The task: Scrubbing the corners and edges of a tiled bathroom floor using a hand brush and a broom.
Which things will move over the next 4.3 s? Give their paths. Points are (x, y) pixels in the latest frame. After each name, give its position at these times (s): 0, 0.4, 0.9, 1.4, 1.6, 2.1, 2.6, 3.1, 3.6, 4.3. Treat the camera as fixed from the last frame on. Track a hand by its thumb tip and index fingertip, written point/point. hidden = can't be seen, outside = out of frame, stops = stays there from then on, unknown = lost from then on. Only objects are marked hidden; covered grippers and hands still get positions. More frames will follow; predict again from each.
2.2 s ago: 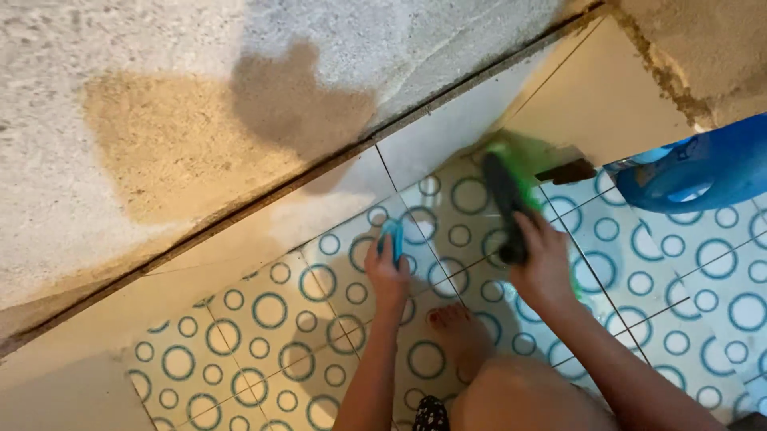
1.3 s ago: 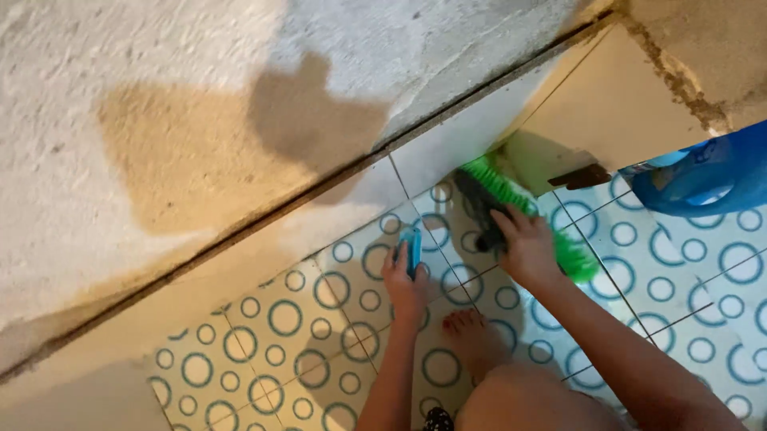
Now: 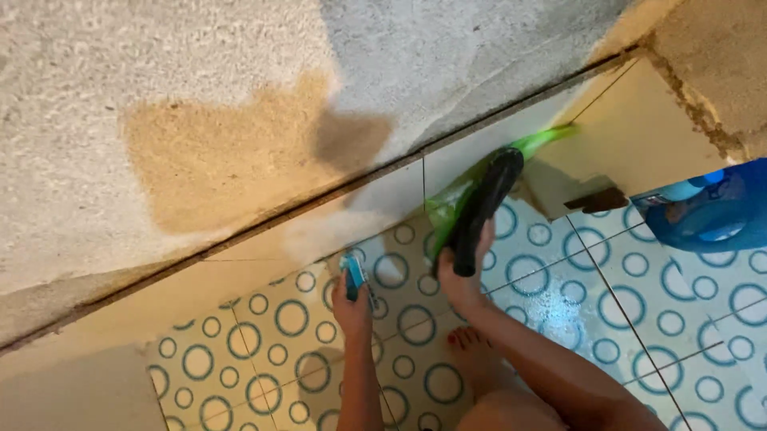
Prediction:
green-bristled broom head with black frame: (482, 201) (464, 211) (502, 236) (476, 274) (449, 277) (317, 319) (258, 345) (210, 366) (183, 370) outside
small blue hand brush: (354, 277) (348, 274) (398, 275) (372, 281) (388, 280) (261, 345) (256, 396) outside outside outside
left hand: (363, 284)/(344, 269) (360, 284)/(340, 270) (408, 291)/(392, 268) (384, 292)/(373, 272) (382, 302)/(383, 279) (282, 357)/(258, 338) (268, 386)/(258, 378) outside outside outside
right hand: (448, 243)/(477, 212) (443, 260)/(461, 231) (495, 279)/(491, 239) (483, 324)/(458, 279) (462, 326)/(440, 285) (336, 354)/(301, 329) (273, 374)/(247, 353) (231, 397)/(196, 393) (210, 390)/(174, 400) outside

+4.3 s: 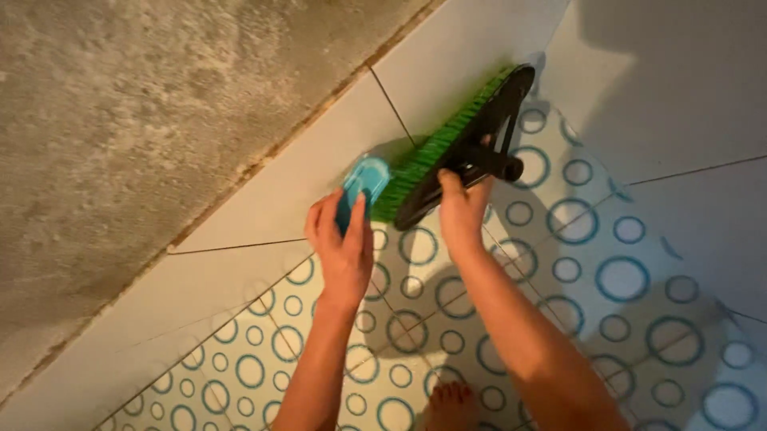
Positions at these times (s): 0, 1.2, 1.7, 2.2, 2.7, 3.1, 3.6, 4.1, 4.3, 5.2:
green-bristled broom head with black frame: (461, 144) (328, 216) (518, 233) (533, 169) (409, 301) (491, 236) (499, 262) (581, 248) (559, 235) (475, 270)
small blue hand brush: (362, 192) (255, 266) (367, 242) (392, 214) (313, 298) (416, 208) (379, 277) (491, 236) (473, 244) (412, 258)
left hand: (360, 221)/(357, 195) (256, 288)/(249, 274) (371, 267)/(362, 244) (394, 237)/(388, 214) (330, 310)/(311, 296) (417, 232)/(411, 212) (387, 299)/(382, 276) (479, 248)/(470, 233) (463, 267)/(465, 245) (403, 280)/(397, 263)
right hand: (442, 174)/(472, 144) (284, 301)/(319, 249) (509, 257)/(513, 220) (510, 198)/(509, 162) (411, 336)/(386, 315) (498, 274)/(469, 245) (489, 308)/(478, 262) (544, 291)/(560, 244) (511, 270)/(531, 229) (467, 318)/(453, 278)

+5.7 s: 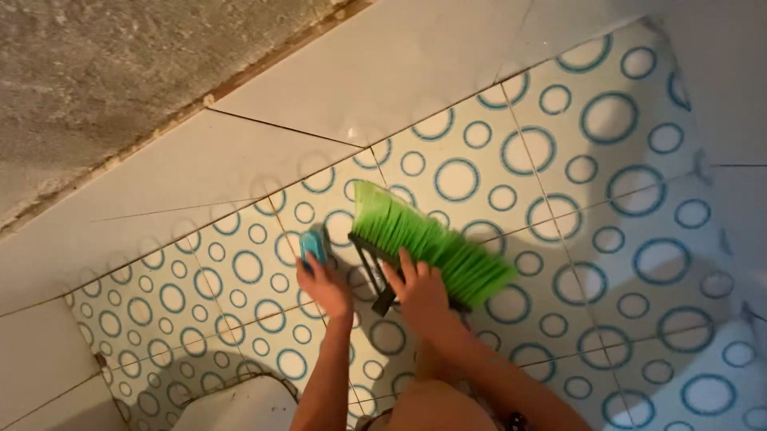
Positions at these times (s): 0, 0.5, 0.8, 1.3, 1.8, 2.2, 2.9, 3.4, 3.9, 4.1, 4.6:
green-bristled broom head with black frame: (417, 257) (644, 238) (540, 182) (622, 148) (662, 318) (627, 204) (630, 222) (652, 215) (647, 135) (658, 145) (700, 86)
small blue hand brush: (314, 249) (555, 215) (419, 197) (549, 132) (643, 266) (568, 148) (578, 180) (580, 164) (572, 111) (558, 110) (556, 115)
left hand: (334, 261)/(319, 247) (532, 227)/(543, 208) (419, 224)/(413, 203) (533, 164)/(540, 131) (607, 271)/(633, 255) (546, 175)/(565, 150) (554, 197)/(578, 171) (560, 189)/(581, 168) (566, 138)/(586, 113) (539, 142)/(562, 112) (532, 146)/(554, 117)
right hand: (411, 286)/(392, 259) (568, 264)/(606, 225) (502, 217)/(510, 180) (561, 190)/(590, 141) (574, 322)/(640, 305) (558, 214)/(614, 176) (568, 226)/(621, 192) (588, 247)/(618, 199) (594, 161)/(632, 109) (618, 182)/(628, 123) (674, 116)/(705, 80)

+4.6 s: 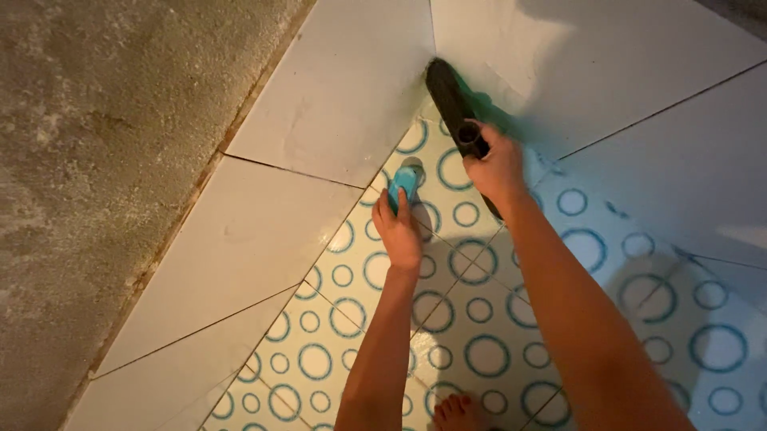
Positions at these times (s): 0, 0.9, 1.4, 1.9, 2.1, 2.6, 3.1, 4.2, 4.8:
green-bristled broom head with black frame: (467, 129) (460, 199) (314, 152) (345, 194) (352, 177) (308, 226) (350, 167) (453, 158) (474, 165)
small blue hand brush: (403, 188) (383, 218) (212, 320) (256, 264) (266, 256) (230, 294) (263, 265) (368, 203) (396, 182)
left hand: (403, 216)/(401, 192) (387, 241)/(373, 221) (249, 323)/(215, 330) (285, 274)/(250, 273) (292, 267)/(261, 267) (268, 300)/(216, 315) (296, 272)/(240, 285) (387, 217)/(353, 199) (405, 205)/(385, 181)
right hand: (468, 154)/(467, 124) (453, 228)/(462, 193) (293, 232)/(301, 202) (333, 257)/(335, 228) (343, 244)/(348, 211) (316, 296)/(324, 249) (347, 233)/(349, 198) (456, 214)/(444, 160) (474, 206)/(443, 172)

